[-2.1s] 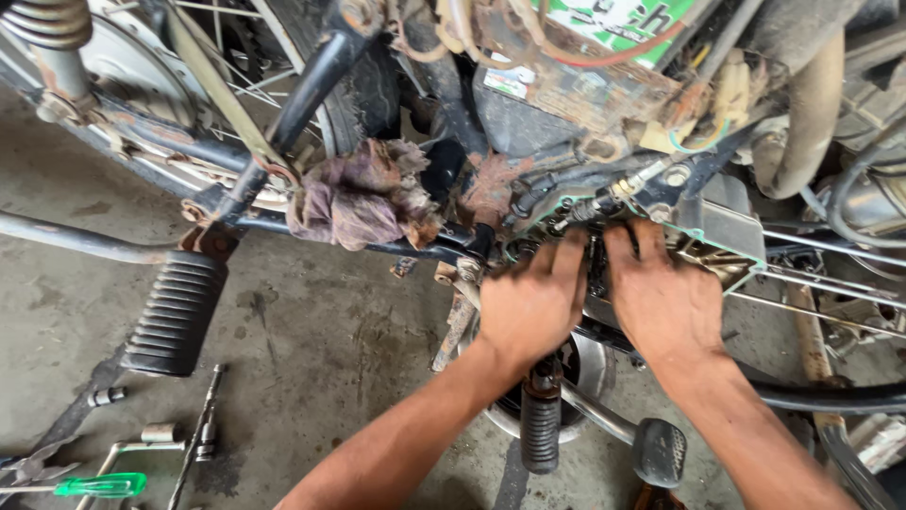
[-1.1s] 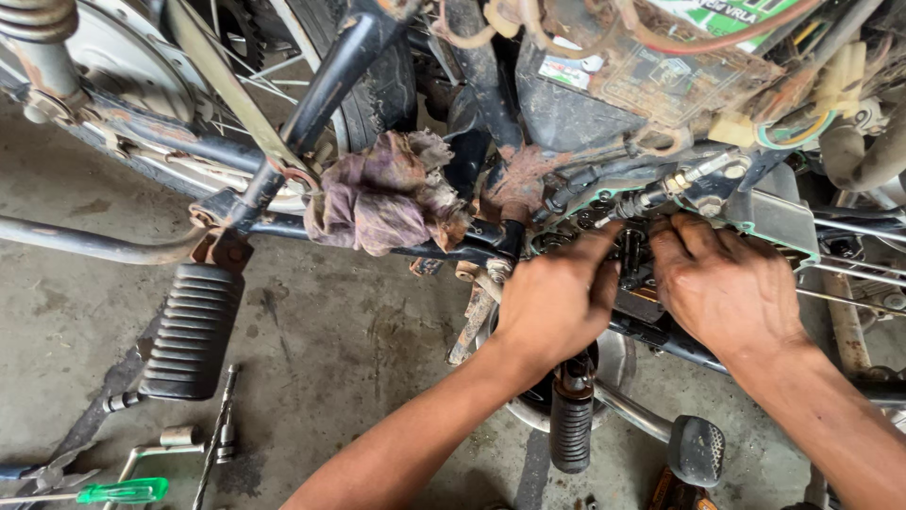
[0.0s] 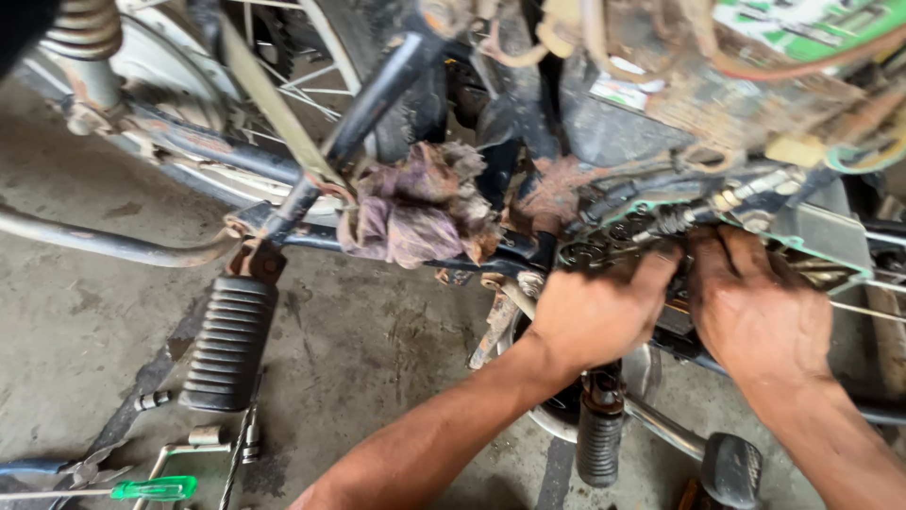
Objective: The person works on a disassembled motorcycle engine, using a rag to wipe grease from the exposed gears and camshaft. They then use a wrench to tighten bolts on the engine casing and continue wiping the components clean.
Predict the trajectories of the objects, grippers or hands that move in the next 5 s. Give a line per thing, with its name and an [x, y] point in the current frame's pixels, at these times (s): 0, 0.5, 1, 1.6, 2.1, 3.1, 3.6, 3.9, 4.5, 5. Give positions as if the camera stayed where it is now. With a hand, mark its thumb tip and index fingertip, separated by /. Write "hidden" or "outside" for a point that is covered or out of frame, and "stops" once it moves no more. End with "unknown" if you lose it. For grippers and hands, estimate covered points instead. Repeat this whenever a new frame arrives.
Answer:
dark metal gear shift arm: hidden hidden hidden hidden hidden [683, 251] [683, 251] [683, 251] [656, 239] [666, 247]
left hand: [654, 278]/[672, 242] [648, 228]/[627, 241] [643, 220]/[628, 219] [613, 294]/[638, 219] [619, 298]/[631, 213] outside/[263, 496] outside/[262, 478] [373, 438]/[373, 378] [596, 272]/[592, 227] [611, 288]/[608, 242]
right hand: [708, 264]/[704, 234] [679, 276]/[688, 244] [679, 275]/[676, 240] [686, 280]/[680, 233] [686, 276]/[684, 230] outside/[582, 502] outside outside/[547, 491] [628, 298]/[647, 267] [615, 305]/[646, 267]

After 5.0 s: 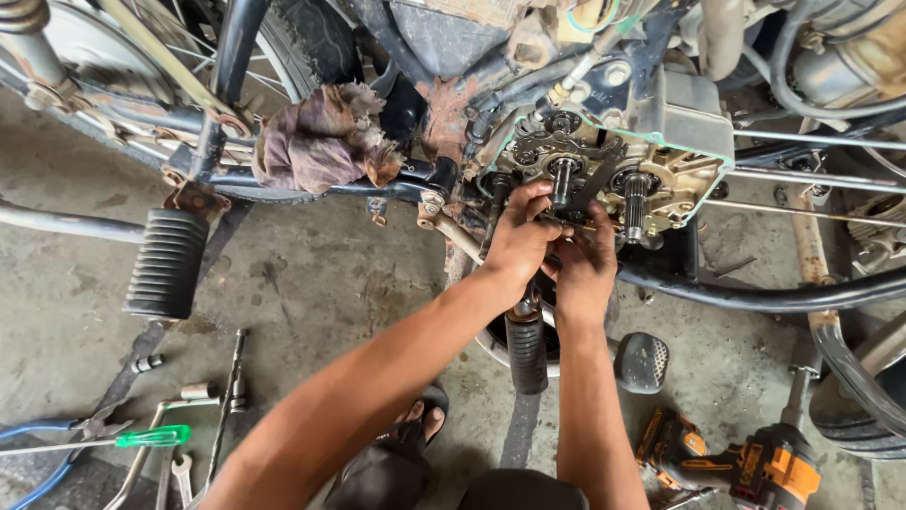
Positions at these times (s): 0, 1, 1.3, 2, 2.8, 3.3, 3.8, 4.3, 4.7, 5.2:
dark metal gear shift arm: [596, 180] [609, 187] [611, 188] [592, 190] hidden hidden hidden [618, 182] [628, 176] [632, 175]
left hand: [556, 228]/[552, 186] [569, 236]/[569, 191] [572, 236]/[568, 193] [539, 165]/[526, 164] [551, 157]/[541, 154] [539, 155]/[539, 153] [563, 190]/[562, 150] [595, 185]/[597, 160] [614, 198]/[613, 183] [609, 198]/[612, 196]
right hand: [561, 243]/[587, 205] [574, 224]/[587, 201] [581, 222]/[587, 201] [610, 199]/[603, 156] [604, 199]/[592, 158] [600, 190]/[602, 163] [601, 221]/[612, 178] [575, 246]/[592, 224] [585, 237]/[589, 217] [549, 218]/[576, 212]

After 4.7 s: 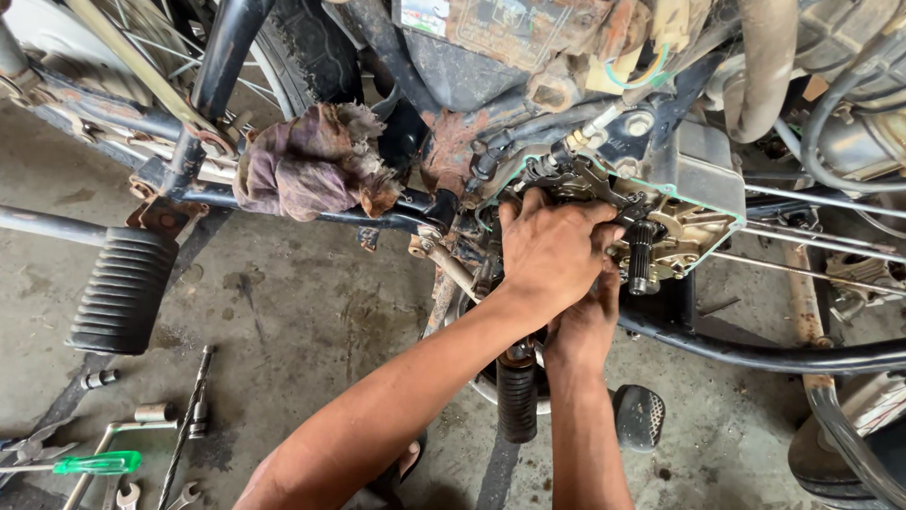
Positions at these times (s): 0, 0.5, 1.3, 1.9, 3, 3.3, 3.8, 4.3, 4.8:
dark metal gear shift arm: [627, 215] [630, 214] [611, 227] [620, 227] [614, 223] [612, 224] [613, 226] [615, 227] [601, 229]
left hand: [613, 238]/[612, 222] [608, 238]/[611, 236] [572, 249]/[584, 223] [554, 264]/[571, 226] [558, 250]/[558, 226] [558, 252]/[558, 230] [563, 255]/[556, 233] [558, 259]/[563, 231] [557, 264]/[563, 230]
right hand: [579, 273]/[585, 252] [542, 248]/[570, 243] [583, 273]/[590, 250] [580, 280]/[600, 227] [578, 253]/[582, 228] [579, 252]/[581, 232] [572, 257]/[581, 234] [574, 270]/[600, 236] [559, 270]/[574, 234]

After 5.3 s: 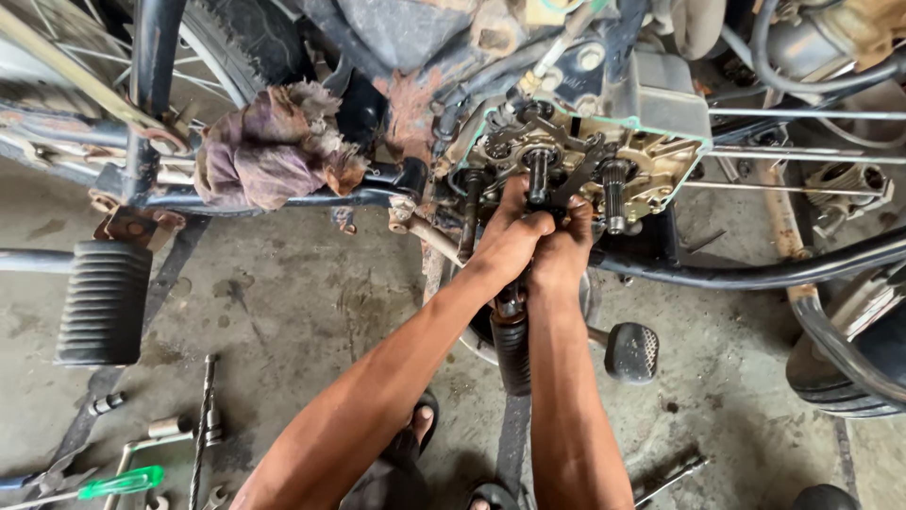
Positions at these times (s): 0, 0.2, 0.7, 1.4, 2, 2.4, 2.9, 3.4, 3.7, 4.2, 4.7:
dark metal gear shift arm: [575, 181] [576, 178] [579, 176] [583, 176] [582, 173] [579, 167] [564, 163] [569, 166] [574, 162] [572, 188] [577, 181]
left hand: [544, 226]/[537, 194] [545, 223]/[540, 187] [548, 223]/[546, 186] [549, 225]/[541, 187] [520, 289]/[515, 219] [468, 222]/[516, 161] [454, 182]/[472, 150] [484, 177]/[496, 164] [520, 145]/[529, 134] [602, 102]/[609, 104] outside
right hand: [541, 222]/[559, 193] [539, 213]/[560, 193] [546, 210]/[566, 192] [550, 213]/[565, 196] [562, 244]/[585, 189] [551, 217]/[582, 177] [516, 203]/[534, 171] [518, 187]/[534, 178] [537, 178]/[539, 177] [549, 173]/[549, 164] [554, 183]/[554, 161]

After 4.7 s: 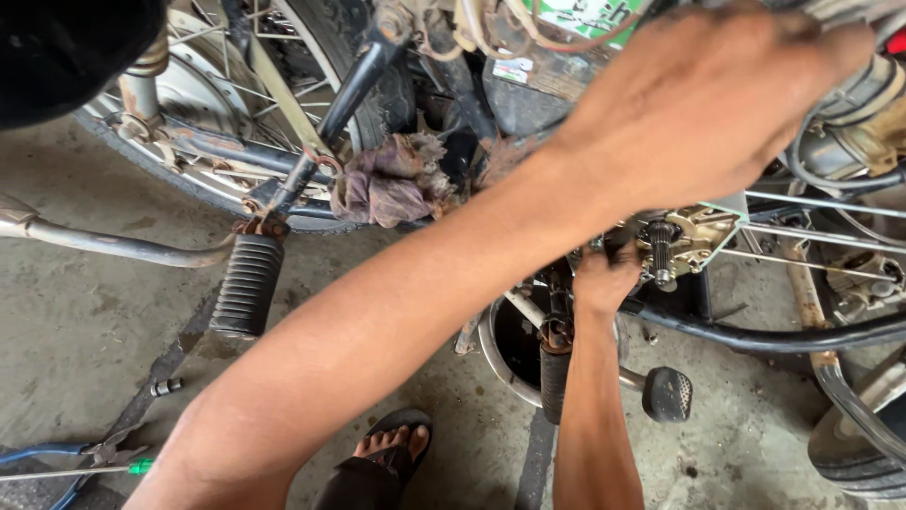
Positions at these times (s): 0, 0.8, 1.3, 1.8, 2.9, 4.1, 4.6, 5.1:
dark metal gear shift arm: [617, 239] [613, 229] [610, 223] [595, 228] [604, 246] [622, 249] [624, 245] [636, 222]
left hand: [750, 81]/[827, 59] [707, 140]/[757, 105] [577, 231]/[565, 238] [585, 211]/[578, 221] [612, 223]/[605, 229] [645, 223]/[630, 219] [647, 220]/[636, 212] [680, 219]/[634, 232]
right hand: [596, 239]/[597, 220] [601, 230]/[603, 226] [587, 233]/[585, 227] [581, 240]/[574, 234] [578, 249]/[584, 236] [588, 250]/[590, 241] [599, 247]/[611, 228] [615, 251]/[609, 240]

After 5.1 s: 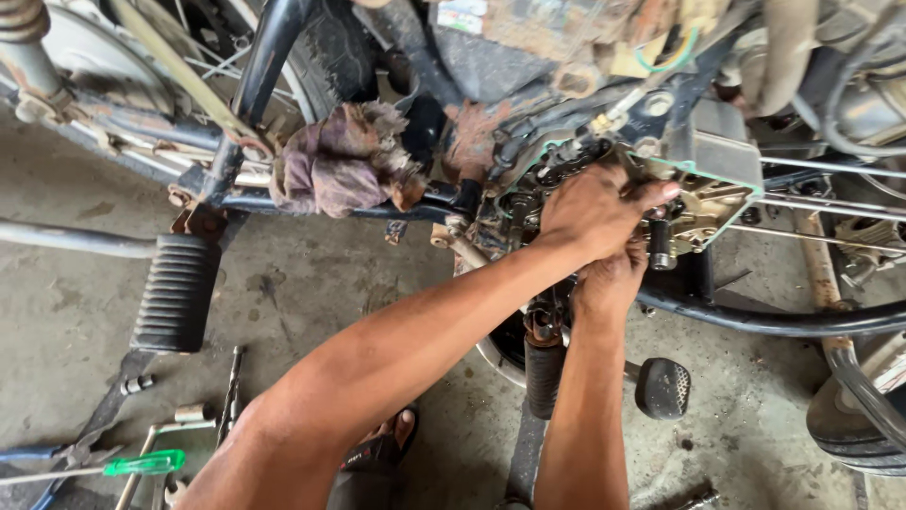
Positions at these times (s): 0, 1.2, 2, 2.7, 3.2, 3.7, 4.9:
dark metal gear shift arm: [633, 191] [646, 187] [625, 195] [606, 203] [608, 199] [592, 215] [584, 219]
left hand: [682, 188]/[631, 202] [660, 193]/[629, 208] [641, 185]/[626, 203] [619, 155]/[612, 178] [624, 156]/[616, 183] [602, 181]/[594, 207] [586, 202]/[594, 209]
right hand: [610, 223]/[604, 211] [582, 228]/[586, 210] [580, 239]/[585, 215] [577, 233]/[584, 192] [579, 231]/[586, 198] [573, 248]/[574, 219] [568, 245]/[573, 213]

